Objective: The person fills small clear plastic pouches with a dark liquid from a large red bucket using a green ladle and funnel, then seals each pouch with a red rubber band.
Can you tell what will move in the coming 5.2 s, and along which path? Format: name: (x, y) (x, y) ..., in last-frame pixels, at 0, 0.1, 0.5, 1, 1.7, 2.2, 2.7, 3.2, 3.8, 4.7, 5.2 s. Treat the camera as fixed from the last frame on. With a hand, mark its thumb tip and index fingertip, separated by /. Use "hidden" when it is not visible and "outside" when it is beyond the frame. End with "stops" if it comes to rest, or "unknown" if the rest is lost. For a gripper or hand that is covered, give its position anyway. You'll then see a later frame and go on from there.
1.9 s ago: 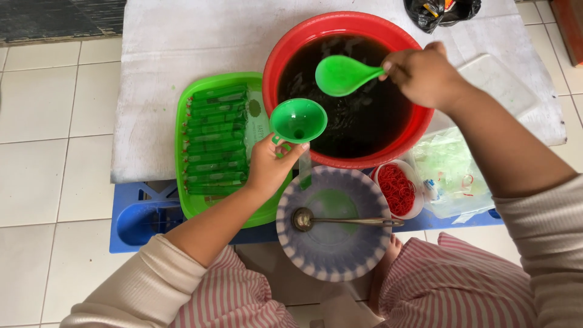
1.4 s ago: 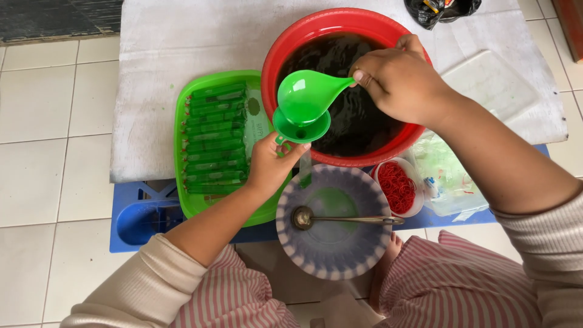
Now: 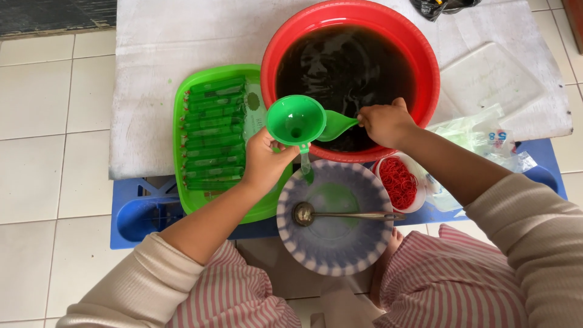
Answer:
green plastic ladle: (335, 125) (335, 124) (339, 75) (312, 91) (346, 101) (336, 133) (341, 71) (311, 91) (338, 71) (345, 121) (348, 72)
green plastic funnel: (295, 120) (295, 121) (300, 122) (306, 128) (299, 122) (295, 121) (299, 123) (303, 128) (299, 119) (301, 119) (308, 122)
left hand: (302, 144)/(292, 142) (305, 144)/(293, 141) (308, 148)/(301, 137) (309, 144)/(303, 141) (306, 145)/(295, 146) (303, 142)/(291, 144) (300, 148)/(292, 146) (300, 147)/(295, 143) (306, 145)/(298, 136) (305, 141)/(298, 140) (311, 146)/(306, 139)
right hand: (359, 115)/(364, 126) (357, 114)/(361, 126) (381, 63)/(379, 81) (364, 68)/(361, 71) (374, 97)/(381, 100) (357, 119)/(365, 130) (385, 60)/(382, 75) (361, 69)/(360, 75) (378, 73)/(375, 71) (364, 108)/(373, 121) (400, 54)/(395, 75)

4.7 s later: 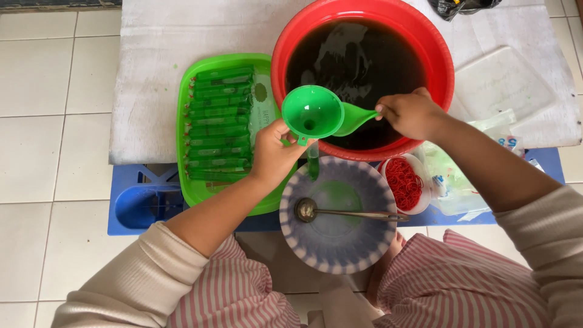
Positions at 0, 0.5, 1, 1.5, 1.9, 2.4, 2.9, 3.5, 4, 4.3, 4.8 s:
green plastic ladle: (354, 118) (364, 66) (334, 99) (364, 36) (352, 122) (355, 112) (347, 70) (344, 63) (377, 120) (400, 129) (408, 125)
green plastic funnel: (312, 112) (319, 115) (322, 124) (319, 113) (317, 112) (314, 115) (317, 113) (316, 111) (313, 110) (326, 115) (326, 120)
small clear plastic pouch: (313, 161) (314, 162) (314, 163) (314, 162) (315, 161) (315, 162) (316, 161) (315, 161) (314, 160) (319, 160) (322, 172)
left hand: (315, 135)/(308, 134) (320, 140)/(316, 133) (321, 141)/(317, 130) (320, 139)/(314, 129) (316, 138)/(312, 131) (316, 138)/(311, 133) (320, 138)/(316, 127) (319, 137)/(314, 126) (317, 139)/(311, 128) (326, 143)/(323, 133) (319, 148)/(315, 156)
right hand: (375, 105)/(382, 119) (419, 51)/(412, 72) (386, 78)/(387, 81) (413, 46)/(406, 41) (372, 117)/(376, 119) (378, 104)/(378, 109) (400, 64)/(396, 67) (391, 64)/(386, 72) (412, 124)/(415, 124) (427, 148)/(429, 155) (430, 162)/(437, 158)

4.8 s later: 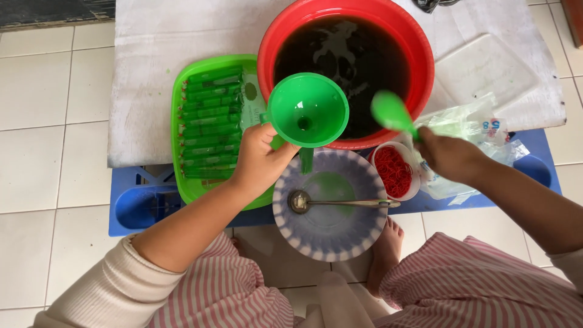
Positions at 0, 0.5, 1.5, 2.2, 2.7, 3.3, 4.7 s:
green plastic ladle: (394, 115) (360, 159) (353, 189) stops
green plastic funnel: (308, 110) (305, 113) (355, 129) (343, 218) stops
small clear plastic pouch: (306, 159) (302, 155) (309, 150) (318, 149) (318, 138) (330, 144) (352, 212)
left hand: (302, 136)/(299, 144) (302, 136)/(303, 138) (314, 138)/(317, 131) (337, 127)/(335, 115) (331, 116)/(318, 111) (332, 144)/(329, 132) (392, 190)/(391, 201)
right hand: (417, 148)/(423, 144) (397, 166)/(395, 164) (377, 154)/(378, 153) (321, 155)/(315, 149) (313, 150)/(311, 160) (332, 147)/(321, 136) (361, 206)/(363, 151)

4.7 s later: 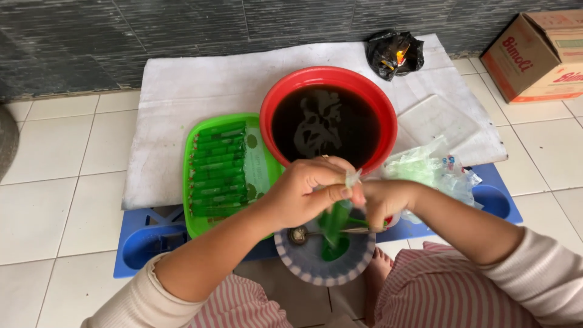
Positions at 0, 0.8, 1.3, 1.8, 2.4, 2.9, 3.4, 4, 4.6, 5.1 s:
small clear plastic pouch: (337, 214) (319, 162) (336, 174) (356, 179) (355, 167) (351, 167) (347, 164) (340, 160) (326, 148) (320, 151)
red rubber band: hidden hidden hidden hidden hidden hidden hidden (381, 194) (321, 196) (318, 183)
left hand: (361, 190)/(362, 199) (315, 147)/(321, 147) (329, 158)/(334, 163) (359, 169)/(364, 177) (356, 170)/(361, 183) (353, 170)/(357, 183) (348, 168)/(353, 181) (342, 165)/(349, 173) (329, 152)/(337, 152) (321, 151)/(329, 150)
right hand: (345, 215)/(341, 172) (323, 177)/(318, 155) (322, 196)/(329, 189) (351, 194)/(354, 182) (369, 182)/(365, 174) (384, 210)/(388, 212) (388, 209)/(382, 208) (384, 197)/(380, 195) (323, 188)/(321, 193) (308, 188)/(316, 189)

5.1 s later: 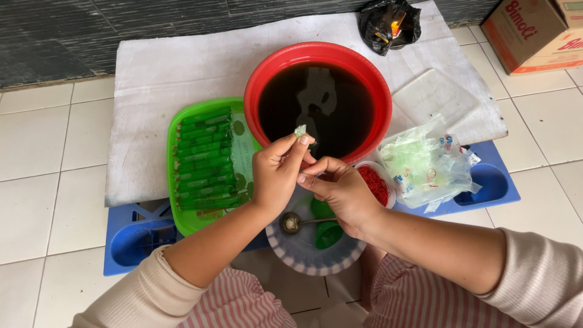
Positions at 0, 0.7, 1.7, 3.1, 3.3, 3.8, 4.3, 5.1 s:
small clear plastic pouch: (304, 138) (275, 146) (332, 162) (330, 159) (308, 170) (284, 173) (347, 162) (321, 191)
red rubber band: (305, 172) (292, 160) hidden hidden hidden hidden hidden hidden
left hand: (305, 139)/(314, 138) (257, 114)/(262, 129) (331, 166)/(328, 184) (327, 170)/(326, 185) (300, 147)/(307, 161) (270, 160)/(268, 174) (287, 148)/(290, 159) (276, 151)/(276, 164)
right hand: (294, 179)/(303, 179) (317, 172)/(310, 182) (370, 186)/(367, 185) (313, 243)/(280, 228) (292, 219)/(280, 188) (294, 217)/(295, 207) (288, 203)/(299, 187) (299, 178)/(299, 176)

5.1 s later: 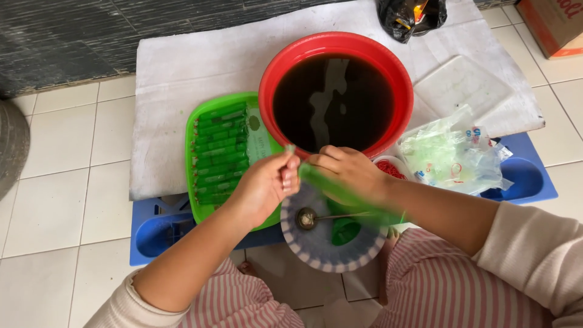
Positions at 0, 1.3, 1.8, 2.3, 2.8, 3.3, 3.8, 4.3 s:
small clear plastic pouch: (339, 191) (295, 202) (316, 139) (333, 195) (332, 205) (299, 141) (314, 162) (296, 141)
red rubber band: hidden (312, 169) (320, 163) (330, 173) (336, 186) (303, 157) (315, 141) (310, 139)
left hand: (293, 150)/(293, 164) (311, 156)/(309, 174) (302, 153)/(309, 169) (330, 196)/(321, 206) (336, 212)/(332, 211) (285, 145)/(294, 154) (305, 134)/(311, 144) (296, 130)/(309, 137)
right hand: (317, 178)/(316, 176) (324, 174)/(318, 176) (341, 141)/(323, 173) (335, 158)/(336, 176) (328, 163)/(327, 188) (327, 141)/(317, 166) (357, 104)/(330, 135) (334, 127)/(310, 132)

